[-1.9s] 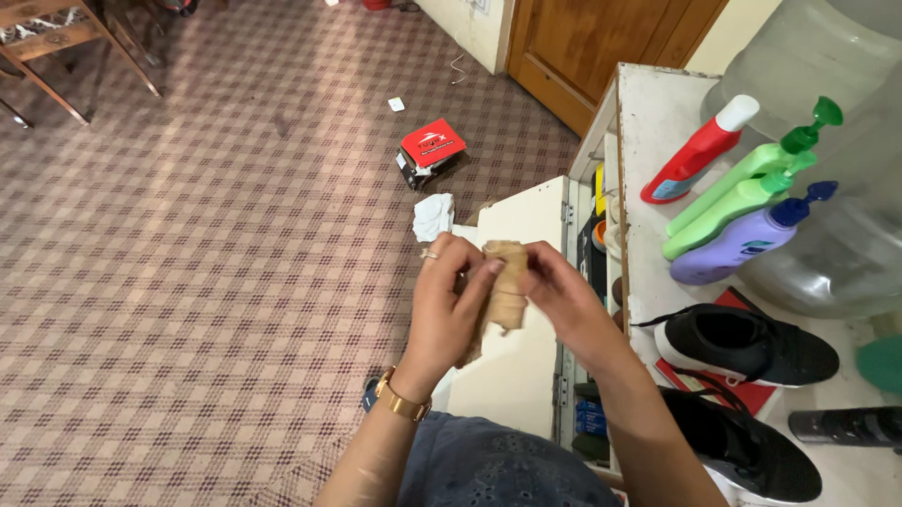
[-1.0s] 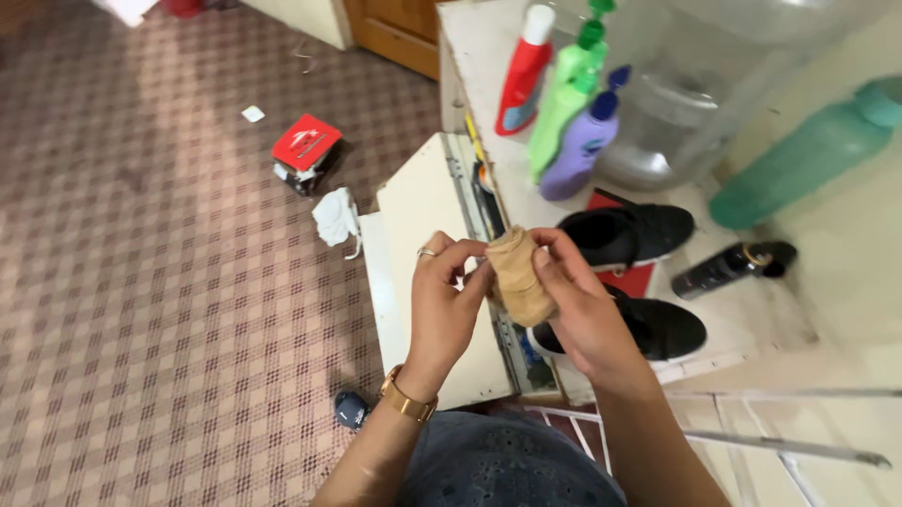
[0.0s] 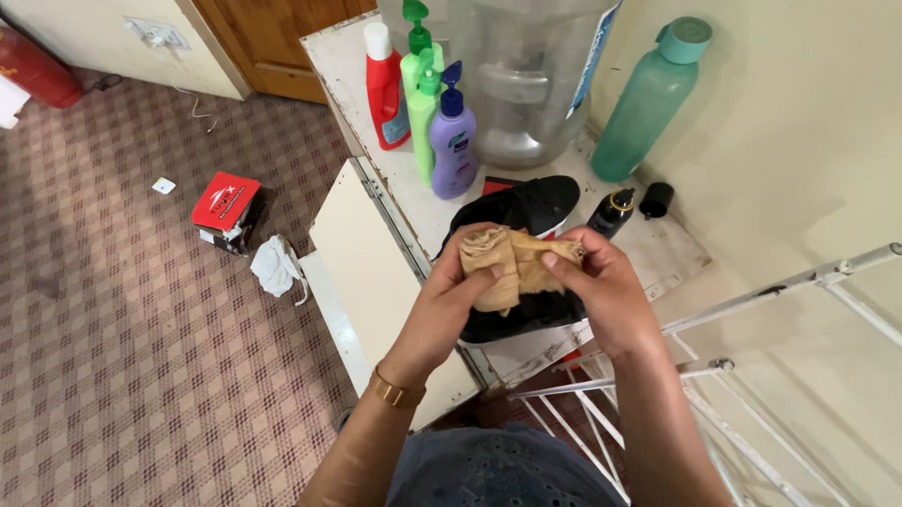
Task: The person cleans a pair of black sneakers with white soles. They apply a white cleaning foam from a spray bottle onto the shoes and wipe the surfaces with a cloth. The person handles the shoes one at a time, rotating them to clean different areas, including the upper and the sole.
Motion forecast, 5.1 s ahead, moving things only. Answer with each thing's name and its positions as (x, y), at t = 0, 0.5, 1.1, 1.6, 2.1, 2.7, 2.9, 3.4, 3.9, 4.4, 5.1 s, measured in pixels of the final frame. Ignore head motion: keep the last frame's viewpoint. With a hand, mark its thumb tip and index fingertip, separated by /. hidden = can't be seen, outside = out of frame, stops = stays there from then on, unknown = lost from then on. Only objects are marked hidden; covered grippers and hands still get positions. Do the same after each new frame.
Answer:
tan cleaning cloth: (510, 265) (466, 253) (521, 254) (653, 250) (649, 237) (625, 182) (533, 194) (499, 208) (473, 218) stops
black sneaker with white sole: (521, 208) (521, 208) (521, 208) (532, 212) (523, 206) (419, 233) (400, 252) (363, 280) (367, 280) (344, 284) (257, 325)
black foam spray can: (610, 215) (610, 215) (610, 215) (610, 215) (610, 217) (606, 219) (550, 239) (516, 210) (523, 219) (452, 259) (337, 262)
left hand: (497, 267)/(504, 230) (436, 241)/(472, 219) (498, 233)/(529, 230) (527, 199)/(530, 208) (498, 198)/(507, 201) (385, 244)/(391, 240) (369, 262)/(375, 259) (338, 295)/(348, 288) (341, 295)/(349, 291) (317, 289)/(332, 290) (238, 333)/(249, 338)
right hand: (548, 255)/(550, 249) (487, 263)/(471, 244) (513, 268)/(533, 252) (651, 251)/(679, 231) (592, 222)/(655, 214) (596, 207)/(645, 177) (541, 217)/(592, 174) (500, 204)/(515, 171) (505, 220)/(517, 197) (415, 256)/(411, 187) (298, 284)/(255, 237)

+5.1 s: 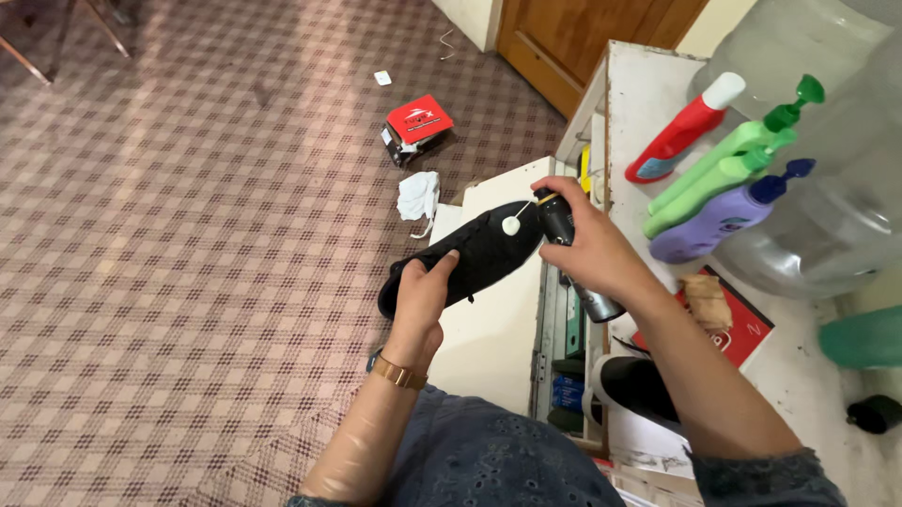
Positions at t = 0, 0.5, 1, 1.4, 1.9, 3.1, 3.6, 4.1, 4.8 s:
tan cleaning cloth: (706, 301) (706, 301) (706, 301) (706, 301) (706, 301) (706, 301) (706, 301) (691, 283) (566, 204)
black sneaker with white sole: (468, 256) (461, 261) (465, 261) (463, 258) (466, 255) (541, 283) (607, 287) (574, 282) (465, 260)
black foam spray can: (575, 255) (576, 240) (575, 236) (580, 237) (586, 252) (799, 255) (806, 304) (787, 305) (787, 305)
left hand: (453, 253)/(454, 262) (449, 258)/(456, 264) (455, 259)/(452, 271) (453, 256)/(459, 265) (453, 253)/(455, 264) (526, 277)/(529, 285) (592, 278)/(594, 283) (555, 271)/(556, 282) (455, 242)/(442, 269)
right hand: (550, 255)/(543, 192) (547, 242)/(534, 175) (543, 238)/(522, 173) (552, 242)/(532, 174) (557, 252)/(536, 190) (778, 253)/(891, 229) (782, 299)/(861, 291) (684, 299)/(708, 276) (587, 225)/(575, 184)

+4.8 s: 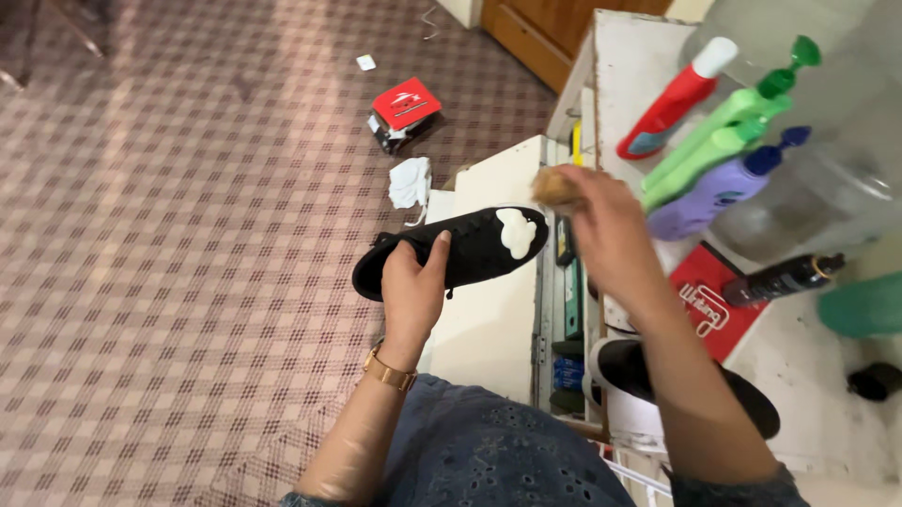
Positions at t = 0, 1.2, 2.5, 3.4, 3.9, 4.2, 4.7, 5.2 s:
tan cleaning cloth: (557, 189) (326, 178) (261, 180) (265, 199) (312, 129) (322, 140) (284, 131) (254, 166)
black sneaker with white sole: (457, 251) (308, 239) (269, 230) (258, 225) (270, 217) (277, 217) (256, 220) (248, 228)
left hand: (445, 233)/(434, 261) (286, 238)/(291, 262) (238, 234)/(257, 219) (210, 241)/(240, 233) (212, 242)/(243, 243) (213, 243)/(239, 244) (204, 235)/(240, 262) (217, 236)/(252, 252)
right hand: (580, 209)/(566, 167) (342, 207)/(326, 193) (301, 207)/(255, 185) (303, 229)/(260, 213) (341, 164)/(303, 136) (349, 170)/(311, 157) (315, 160)/(277, 150) (306, 190)/(251, 180)

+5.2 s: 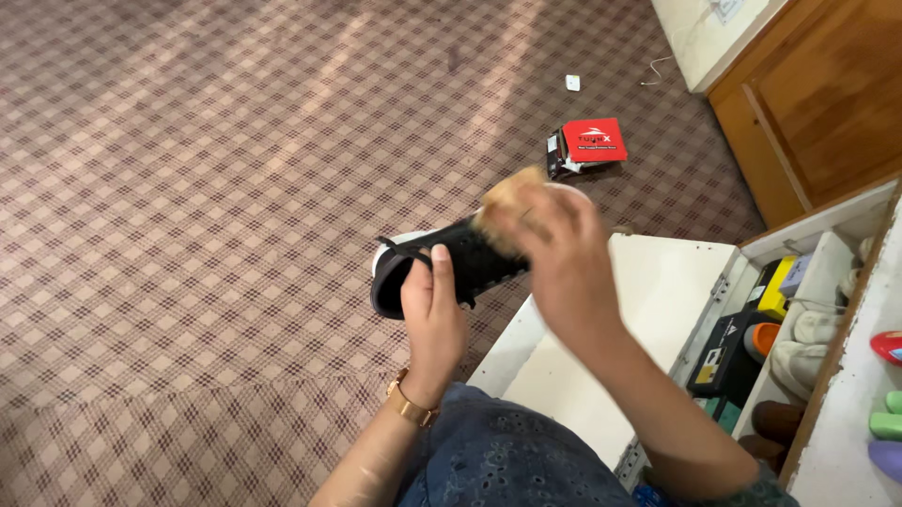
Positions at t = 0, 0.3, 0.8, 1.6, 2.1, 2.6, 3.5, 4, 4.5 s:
tan cleaning cloth: (510, 206) (505, 207) (542, 182) (567, 197) (524, 219) (459, 250) (423, 225) (385, 293) (375, 299)
black sneaker with white sole: (469, 255) (460, 246) (458, 235) (468, 243) (456, 226) (472, 198) (427, 161) (394, 174) (384, 173)
left hand: (442, 251)/(458, 276) (466, 260)/(459, 287) (432, 246)/(444, 266) (400, 238)/(425, 244) (378, 236)/(398, 242) (384, 234)/(411, 229) (373, 229)/(419, 218) (329, 230)/(389, 206) (323, 236)/(378, 222)
right hand: (541, 248)/(499, 216) (538, 252)/(503, 216) (559, 225)/(529, 184) (568, 245)/(551, 196) (535, 261)/(507, 228) (469, 281)/(436, 264) (431, 260)/(434, 238) (417, 321)/(379, 303) (391, 316)/(366, 308)

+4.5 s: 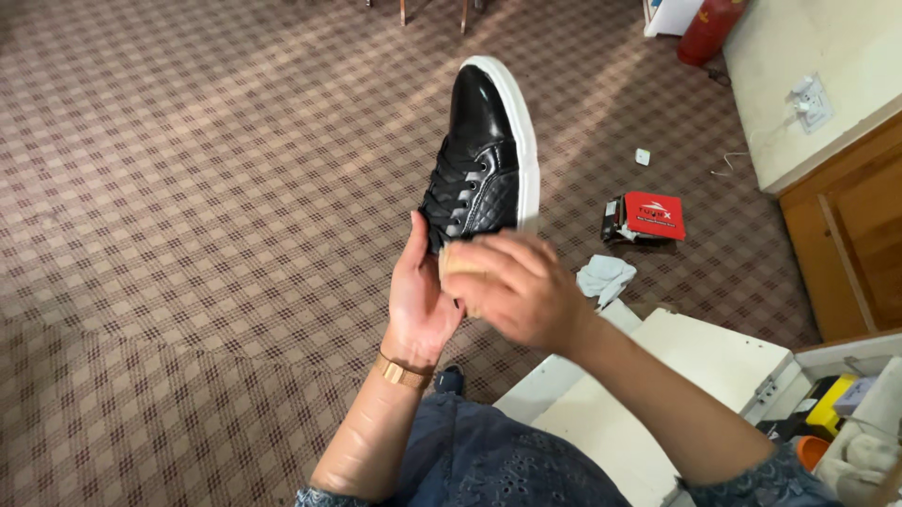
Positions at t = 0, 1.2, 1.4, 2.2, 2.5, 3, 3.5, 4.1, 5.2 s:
tan cleaning cloth: (457, 268) (449, 284) (485, 216) (378, 295) (280, 208) (429, 274) (422, 280) (333, 264) (244, 252)
black sneaker with white sole: (481, 169) (464, 170) (466, 217) (360, 203) (279, 187) (316, 199) (289, 200) (221, 228) (237, 255)
left hand: (414, 212)/(464, 210) (391, 222)/(446, 214) (403, 240)/(459, 241) (297, 238)/(346, 219) (239, 233)/(284, 212) (221, 228)/(259, 199) (325, 334)/(305, 269) (316, 321)/(306, 288) (297, 351)/(275, 320)
right hand: (466, 286)/(447, 274) (460, 300)/(437, 283) (492, 247)/(471, 228) (392, 298)/(358, 287) (311, 244)/(266, 214) (428, 290)/(431, 251) (379, 296)/(415, 238) (336, 299)/(331, 258) (267, 276)/(237, 250)

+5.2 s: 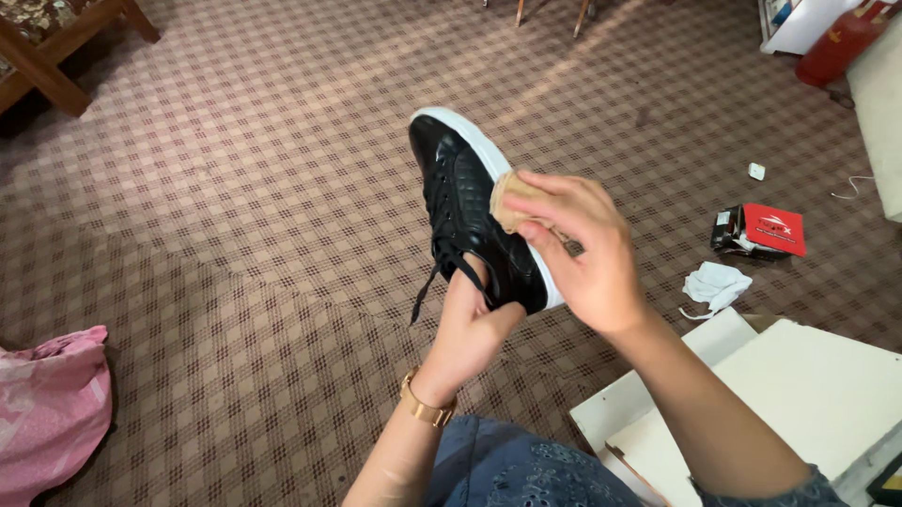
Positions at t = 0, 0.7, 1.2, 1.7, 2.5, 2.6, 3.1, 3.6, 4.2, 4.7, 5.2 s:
tan cleaning cloth: (516, 201) (507, 194) (483, 244) (505, 242) (476, 174) (445, 217) (426, 254) (458, 231) (474, 218) (442, 162) (422, 196)
black sneaker with white sole: (475, 208) (464, 207) (452, 193) (449, 180) (430, 179) (415, 176) (399, 232) (429, 246) (468, 258) (406, 218) (399, 219)
left hand: (516, 304)/(503, 272) (496, 301)/(478, 277) (485, 295)/(477, 240) (497, 290)/(477, 267) (458, 272)/(451, 228) (446, 273)/(439, 229) (431, 298)/(423, 251) (458, 286)/(449, 252) (454, 238)/(459, 238) (431, 229)/(421, 208) (417, 233)/(412, 208)
right hand: (526, 227)/(516, 198) (517, 216)/(506, 189) (501, 279)/(490, 258) (523, 272)/(505, 255) (479, 198)/(472, 174) (452, 248)/(441, 235) (431, 275)/(422, 263) (465, 240)/(455, 226) (479, 223)/(464, 209) (450, 180)/(442, 152) (441, 229)/(422, 204)

